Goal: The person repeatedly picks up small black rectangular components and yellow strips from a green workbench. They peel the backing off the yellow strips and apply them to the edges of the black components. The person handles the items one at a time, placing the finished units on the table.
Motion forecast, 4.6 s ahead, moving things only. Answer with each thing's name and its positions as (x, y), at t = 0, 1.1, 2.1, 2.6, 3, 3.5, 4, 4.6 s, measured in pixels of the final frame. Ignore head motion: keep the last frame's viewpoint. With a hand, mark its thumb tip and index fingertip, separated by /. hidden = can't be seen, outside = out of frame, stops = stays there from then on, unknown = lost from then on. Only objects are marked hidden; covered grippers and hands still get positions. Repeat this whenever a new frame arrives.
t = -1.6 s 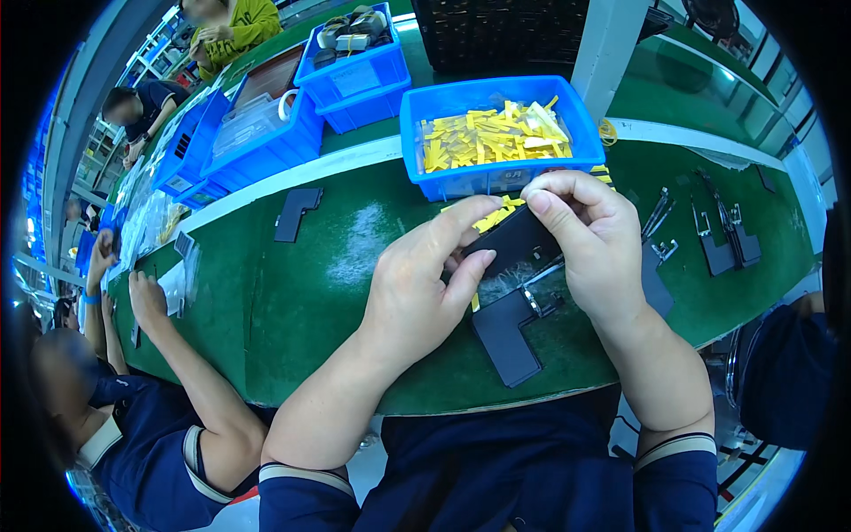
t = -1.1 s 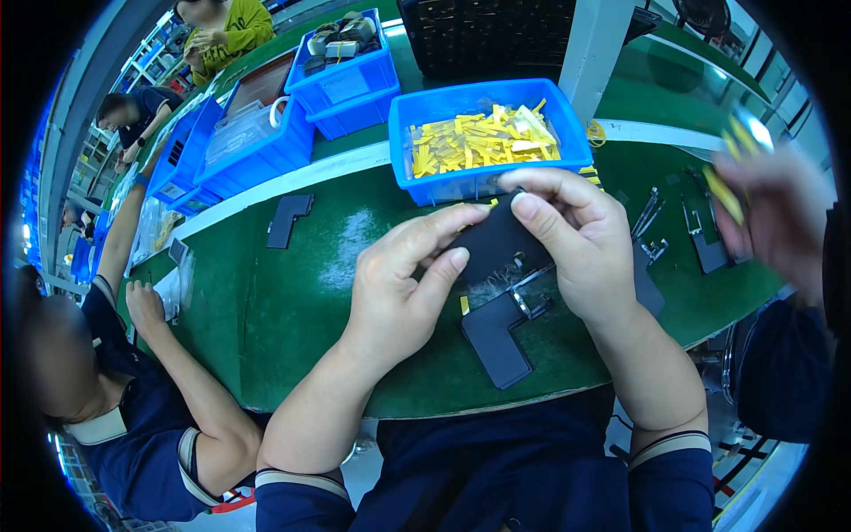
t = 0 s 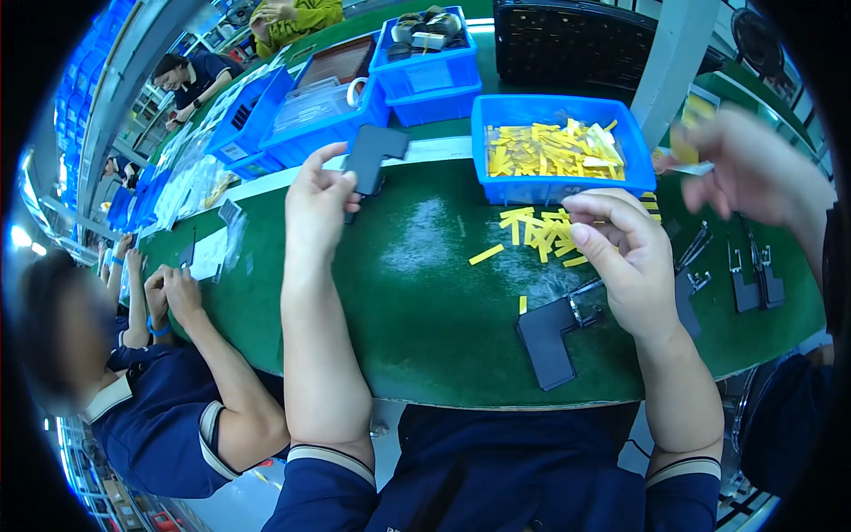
black L-shaped component with flex cable: (371, 153) (354, 192) stops
black L-shaped component with flex cable: (685, 303) (685, 303) (681, 301) (593, 283) (489, 216) (490, 217) (492, 216) (511, 229)
black L-shaped component with flex cable: (548, 340) (559, 355) (552, 350) (554, 348) (541, 356) (547, 368) (574, 316) (723, 320)
left hand: (353, 174)/(346, 149) (556, 378)/(549, 303) (556, 312)/(542, 297) (583, 284)/(582, 268) (459, 181)/(476, 179) (455, 185)/(471, 182) (457, 185)/(469, 181) (476, 197)/(488, 193)
right hand: (576, 231)/(572, 205) (580, 228)/(579, 211) (674, 337)/(696, 305) (595, 341)/(612, 294) (554, 389)/(531, 310) (558, 383)/(524, 330) (591, 347)/(549, 311) (734, 333)/(710, 276)

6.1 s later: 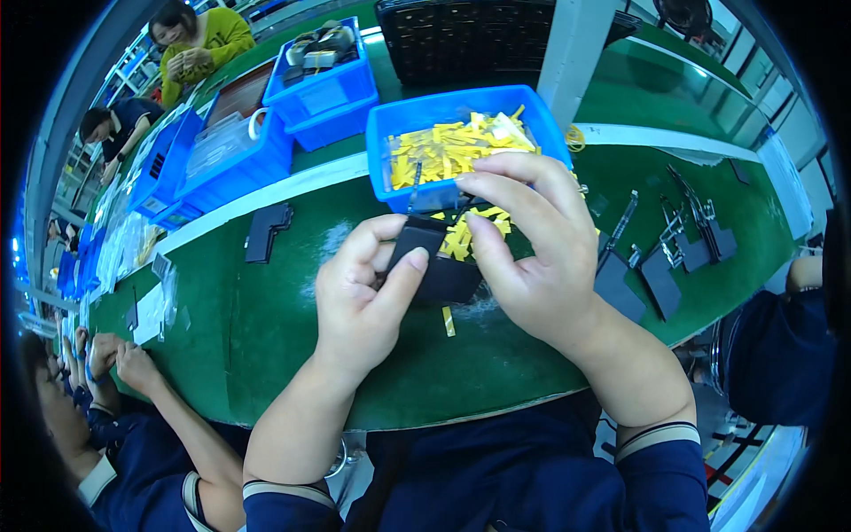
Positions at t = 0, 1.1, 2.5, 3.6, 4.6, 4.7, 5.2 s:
black L-shaped component with flex cable: (431, 266) (438, 266) (459, 280) (449, 283) (449, 293) stops
left hand: (424, 254)/(418, 224) (426, 258)/(416, 212) (439, 263)/(438, 220) (442, 271)/(432, 234) (438, 279)/(437, 256) (438, 283)/(441, 258) (453, 283)/(445, 266)
right hand: (484, 219)/(472, 188) (479, 209)/(467, 199) (492, 219)/(477, 205) (468, 254)/(460, 234) (469, 252)/(466, 245) (475, 255)/(472, 247) (472, 264)/(462, 250)

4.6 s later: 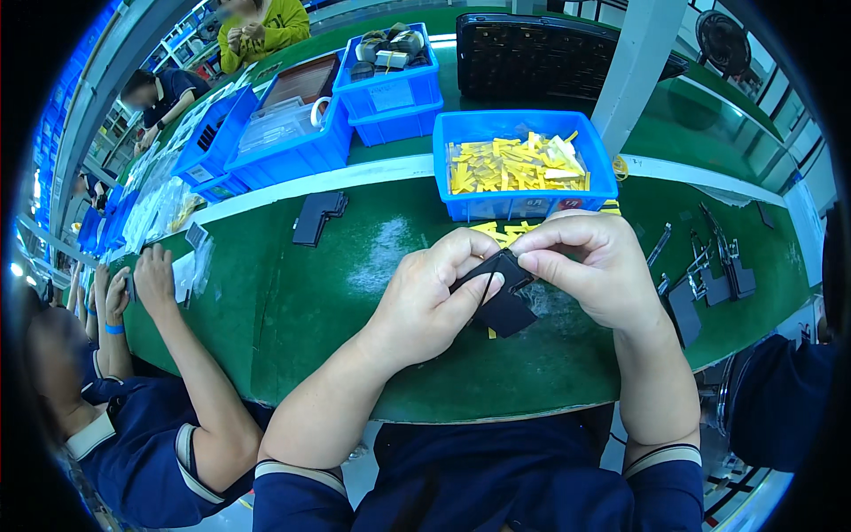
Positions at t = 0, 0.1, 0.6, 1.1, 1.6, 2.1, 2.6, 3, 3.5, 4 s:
black L-shaped component with flex cable: (500, 295) (501, 297) (506, 297) (493, 276) (494, 295) (495, 322) (502, 279) stops
left hand: (489, 282)/(491, 260) (489, 285)/(494, 263) (504, 286)/(498, 270) (486, 254)/(484, 239) (495, 275)/(493, 260) (502, 294)/(504, 281) (499, 276)/(496, 225) (499, 275)/(498, 232) (492, 266)/(485, 245) (484, 261)/(480, 254)
right hand: (525, 259)/(521, 252) (529, 262)/(526, 255) (526, 270)/(520, 255) (507, 266)/(512, 256) (508, 280)/(522, 270) (505, 295)/(519, 279) (512, 263)/(505, 250) (509, 263)/(501, 254) (514, 249)/(513, 244) (509, 254)/(508, 248)

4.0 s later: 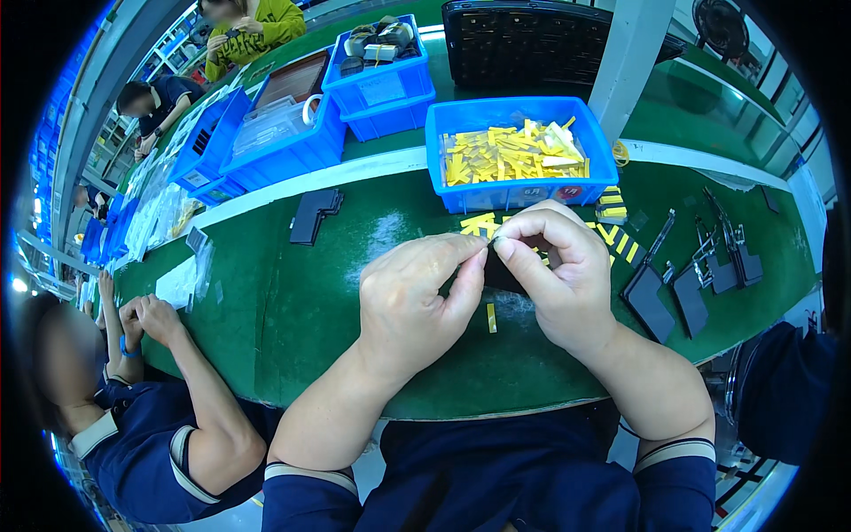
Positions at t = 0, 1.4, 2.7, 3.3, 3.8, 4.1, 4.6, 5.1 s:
left hand: (481, 254)/(475, 247) (474, 257)/(477, 252) (476, 259)/(471, 242) (470, 251)/(463, 246) (468, 255)/(463, 247) (468, 259)/(462, 249) stops
right hand: (506, 246)/(505, 240) (500, 248)/(502, 243) (490, 239)/(484, 232) stops

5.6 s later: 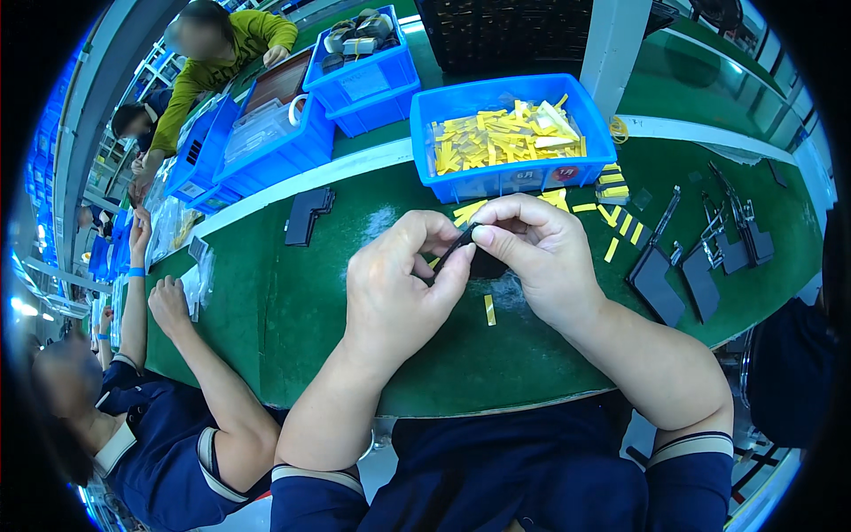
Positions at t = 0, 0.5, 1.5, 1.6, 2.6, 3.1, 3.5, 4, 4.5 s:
black L-shaped component with flex cable: (481, 258) (472, 265) (476, 271) (478, 273) (468, 269) (468, 262) (466, 270) (471, 263) (472, 265)
left hand: (460, 245)/(452, 238) (458, 247)/(453, 239) (460, 252)/(455, 240) (461, 253)/(456, 241) (451, 241)/(448, 233) (446, 235)/(443, 222) (448, 234)/(446, 229) (447, 238)/(441, 234) (457, 240)/(448, 235)
right hand: (479, 233)/(474, 223) (476, 239)/(470, 232) (492, 241)/(491, 233) (493, 241)/(493, 236) (490, 243)/(490, 236) (499, 230)/(499, 223) (488, 242)/(488, 237) (492, 236)/(496, 228) (493, 236)/(496, 230)

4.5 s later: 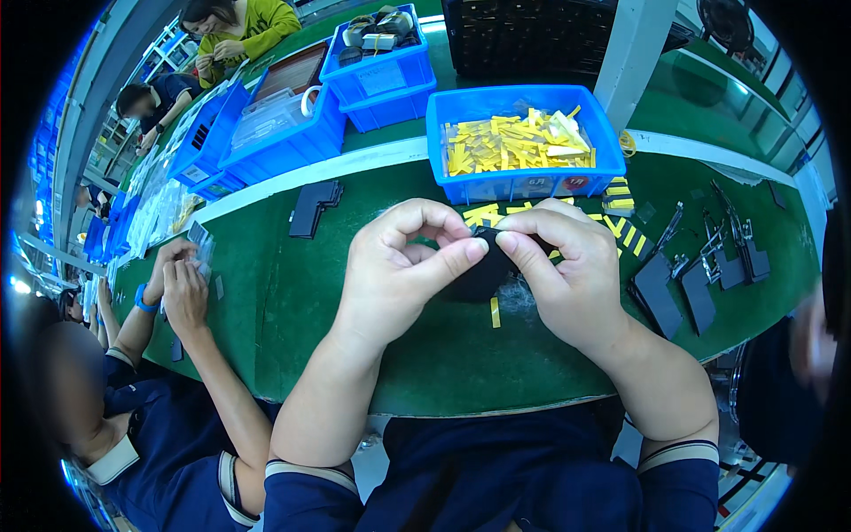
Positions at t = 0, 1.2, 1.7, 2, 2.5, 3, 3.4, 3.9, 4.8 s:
black L-shaped component with flex cable: (484, 266) (482, 275) (486, 264) (484, 267) (485, 270) (483, 272) (482, 269) (495, 282) (510, 263)
left hand: (470, 241)/(461, 235) (458, 244)/(459, 241) (463, 247)/(458, 239) (469, 246)/(459, 242) (473, 251)/(468, 236) (470, 252)/(470, 243) (471, 247)/(465, 243) (486, 258)/(464, 242) (475, 253)/(475, 248)
right hand: (506, 240)/(509, 233) (503, 251)/(503, 244) (510, 238)/(510, 232) (506, 244)/(507, 235) (506, 247)/(506, 241) (506, 246)/(506, 240) (504, 247)/(499, 238) (502, 249)/(493, 243) (527, 226)/(521, 225)

